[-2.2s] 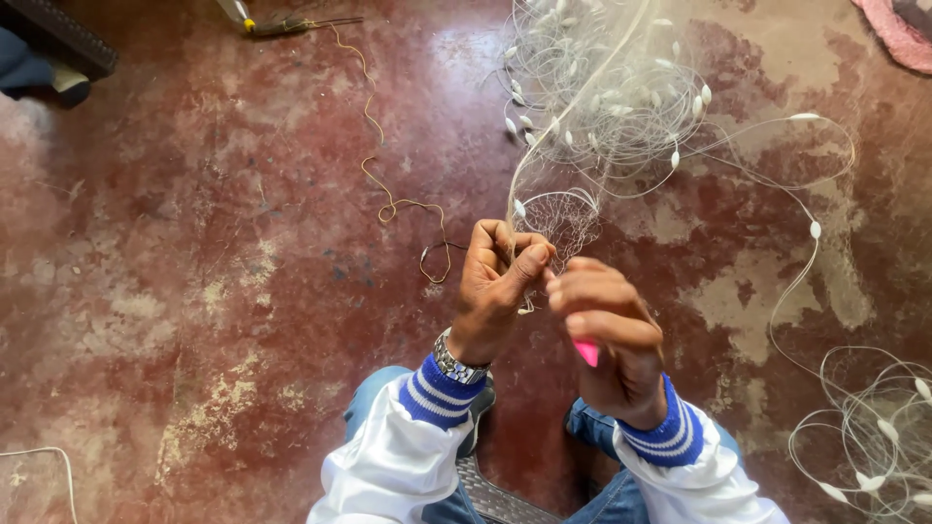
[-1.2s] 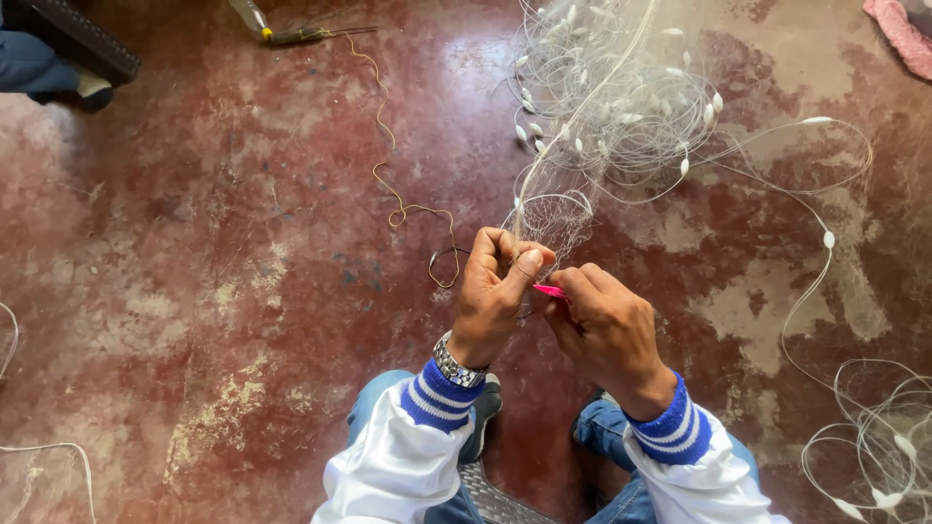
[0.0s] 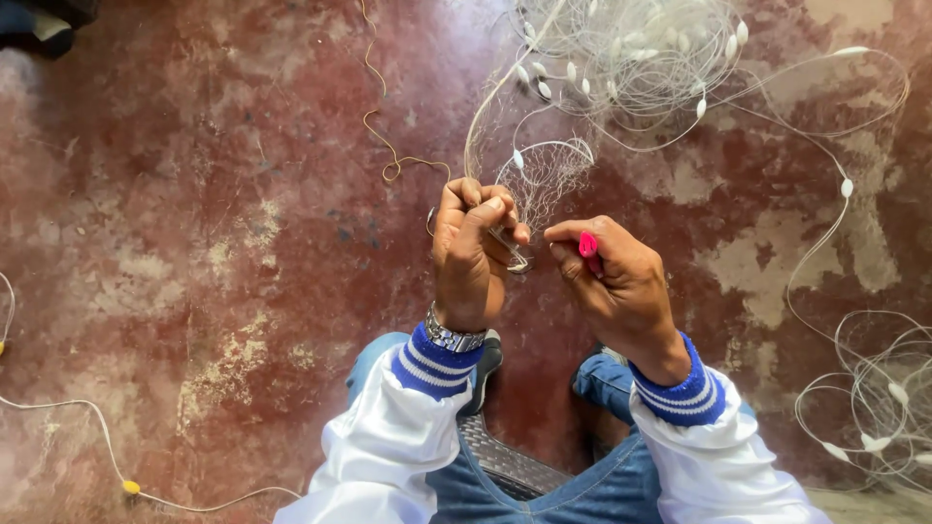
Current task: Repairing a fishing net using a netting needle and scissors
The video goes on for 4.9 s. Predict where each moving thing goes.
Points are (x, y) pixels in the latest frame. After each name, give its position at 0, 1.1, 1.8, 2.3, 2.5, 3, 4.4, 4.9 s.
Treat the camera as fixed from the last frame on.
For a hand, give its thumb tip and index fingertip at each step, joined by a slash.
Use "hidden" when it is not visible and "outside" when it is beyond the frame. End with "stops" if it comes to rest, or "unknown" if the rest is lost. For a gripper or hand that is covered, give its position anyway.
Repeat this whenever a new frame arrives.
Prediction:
pink netting needle: (588, 247) (634, 231) (604, 243) (572, 231) (651, 219) (579, 232) (916, 306) (617, 186)
white fishing net with floats: (542, 178) (553, 177) (561, 173) (562, 169) (568, 177) (569, 181) (577, 169) (548, 186)
left hand: (500, 200)/(475, 201) (518, 210)/(490, 208) (541, 223)/(508, 215) (535, 209)/(494, 201) (539, 220)/(501, 203) (540, 235)/(508, 213) (542, 229)/(511, 216) (488, 199)/(463, 195)
right hand: (559, 246)/(548, 237) (592, 248)/(590, 252) (587, 260)/(557, 254) (579, 241)/(556, 230) (658, 229)/(638, 210) (594, 229)/(582, 221) outside/(929, 293) (631, 198)/(617, 195)

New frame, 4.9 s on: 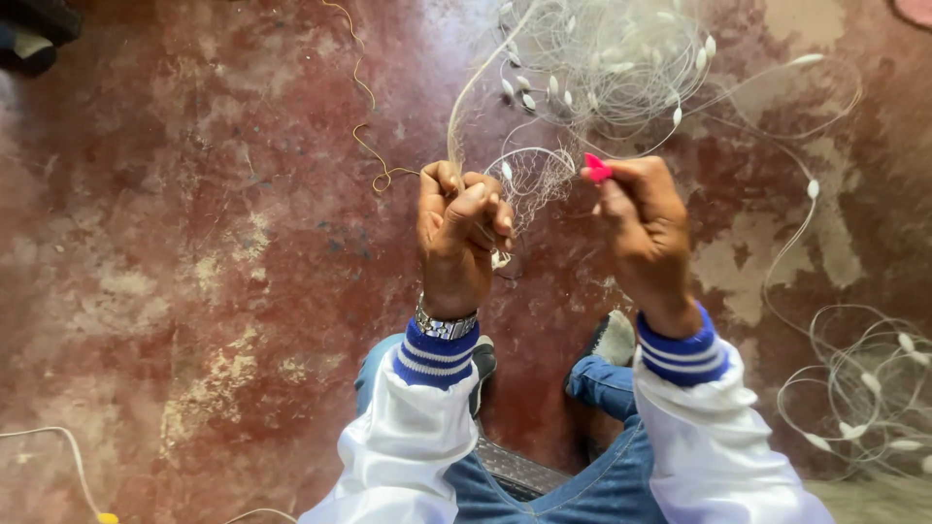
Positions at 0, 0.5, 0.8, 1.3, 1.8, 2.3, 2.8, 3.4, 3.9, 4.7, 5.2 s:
pink netting needle: (597, 170) (469, 193) (605, 311) (401, 416) (410, 216) (364, 362) (401, 448) (384, 447) (393, 381) (330, 246) (561, 392)
white fishing net with floats: (533, 172) (439, 167) (384, 166) (344, 189) (355, 186) (356, 186) (360, 196) (340, 210) (349, 209) (341, 192) (387, 193)
left hand: (476, 186)/(451, 185) (454, 214)/(472, 166) (365, 190)/(399, 181) (319, 197)/(353, 206) (348, 224)/(340, 210) (337, 208)/(343, 204) (314, 207)/(331, 208) (334, 238)/(330, 232) (337, 223)/(337, 227) (359, 214)/(366, 212) (368, 205)/(378, 198)
right hand: (610, 181)/(597, 179) (464, 209)/(454, 187) (608, 335)/(617, 296) (376, 424)/(397, 387) (410, 224)/(407, 216) (388, 377)/(354, 366) (381, 456)/(394, 418) (380, 452)/(371, 427) (368, 385)/(396, 335) (330, 254)/(328, 231) (552, 411)/(572, 382)

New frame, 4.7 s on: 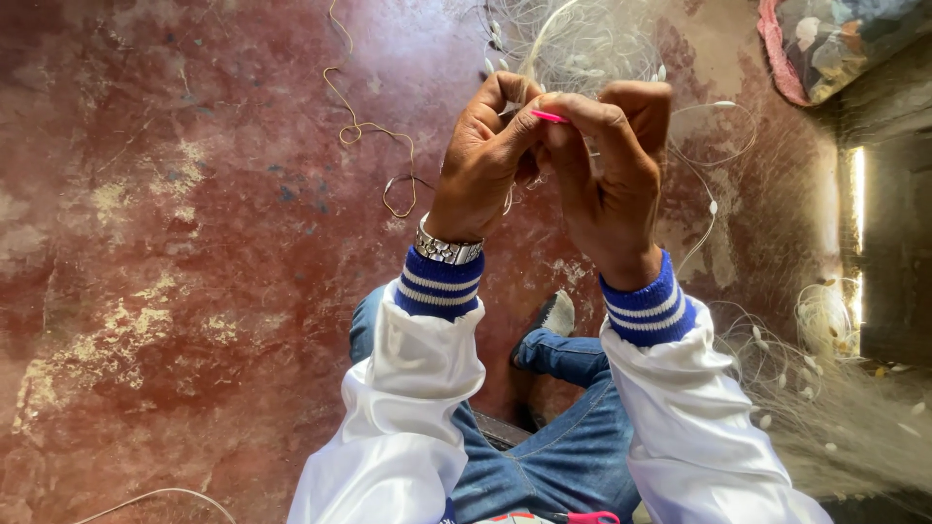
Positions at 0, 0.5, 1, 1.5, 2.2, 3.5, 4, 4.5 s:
pink netting needle: (550, 118) (759, 261) (699, 314) (652, 320) (618, 260) (641, 147) (583, 152) (584, 150)
white fishing net with floats: (556, 73) (563, 94) (589, 106) (592, 104) (589, 115) (540, 167) (527, 174) (526, 170)
left hand: (544, 105)/(534, 110) (547, 101)/(539, 101) (561, 108)/(579, 116) (588, 139)/(587, 137) (564, 102)/(578, 100) (476, 70)/(496, 86) (488, 77)/(503, 90) (490, 76)/(508, 91)
right hand: (555, 124)/(548, 104) (767, 270)/(755, 260) (698, 328)/(694, 304) (649, 340)/(642, 309) (588, 266)/(572, 251) (613, 143)/(601, 145) (552, 162)/(536, 166) (553, 168)/(538, 171)

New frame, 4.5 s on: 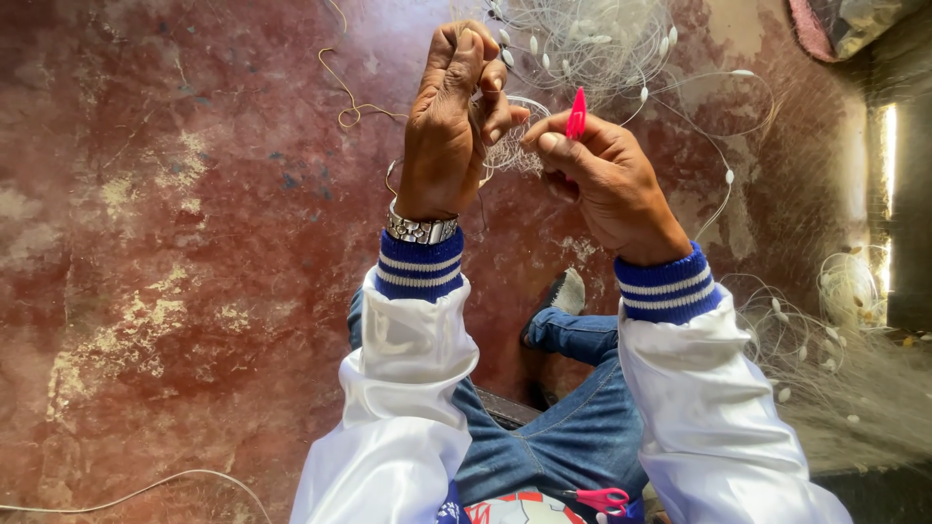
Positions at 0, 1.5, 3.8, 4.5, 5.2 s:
pink netting needle: (577, 118) (618, 106) hidden (564, 86) outside
white fishing net with floats: (515, 143) (540, 149) (568, 75) (545, 143) (550, 118)
left hand: (470, 41)/(491, 56) (517, 61)/(536, 85) (565, 116)/(536, 80) (536, 73)/(524, 76) (542, 79)/(523, 72)
right hand: (545, 139)/(530, 143) (585, 112)/(570, 114) outside/(852, 252) (590, 78)/(581, 71) (820, 21)/(766, 39)

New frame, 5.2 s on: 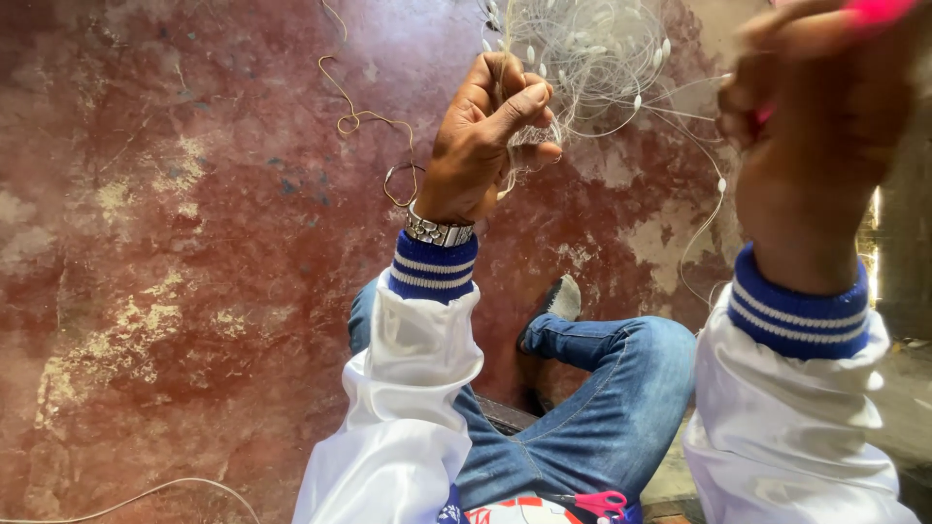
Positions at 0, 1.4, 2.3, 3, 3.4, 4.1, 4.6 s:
pink netting needle: (871, 12) (643, 90) (639, 86) (645, 83) (643, 109) (763, 14) (758, 11)
left hand: (543, 90)/(524, 84) (522, 77)/(497, 72) (544, 86)/(523, 83) (535, 91)/(518, 70) (537, 93)/(510, 65) (546, 100)/(496, 65) (535, 105)/(494, 74)
right hand: (809, 41)/(758, 56) (593, 102)/(595, 114) (593, 95)/(593, 106) (611, 92)/(609, 108) (614, 119)/(670, 154) (701, 11)/(665, 31) (698, 3)/(658, 15)

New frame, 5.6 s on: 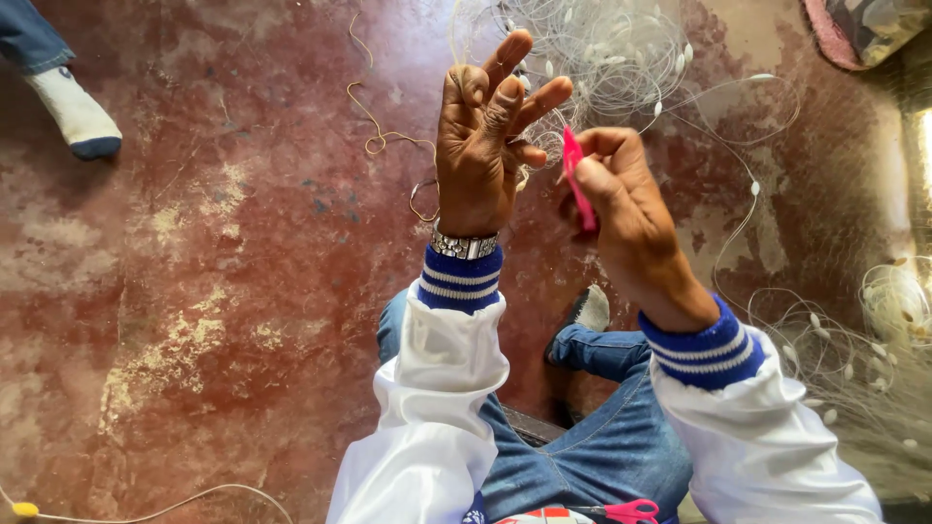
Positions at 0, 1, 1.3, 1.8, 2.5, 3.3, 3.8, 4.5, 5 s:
pink netting needle: (578, 178) (554, 135) (541, 158) (653, 139) (707, 94) (678, 223) (656, 234) (661, 223) (627, 93)
white fishing net with floats: (550, 131) (566, 80) (570, 84) (560, 134) (566, 171) (578, 191) (569, 181) (559, 173) (578, 165)
left hand: (513, 88)/(488, 99) (528, 100)/(496, 109) (539, 103)/(505, 110) (527, 96)/(495, 103) (540, 120)/(512, 113) (546, 116)/(528, 112) (481, 90)/(468, 94) (499, 114)/(480, 87) (522, 151)/(502, 115)
right hand: (581, 169)/(572, 152) (556, 141)/(555, 103) (548, 160)/(545, 147) (632, 154)/(643, 124) (664, 106)/(645, 102) (636, 221)/(634, 220) (622, 235)/(621, 227) (627, 223)/(625, 215) (631, 99)/(636, 92)

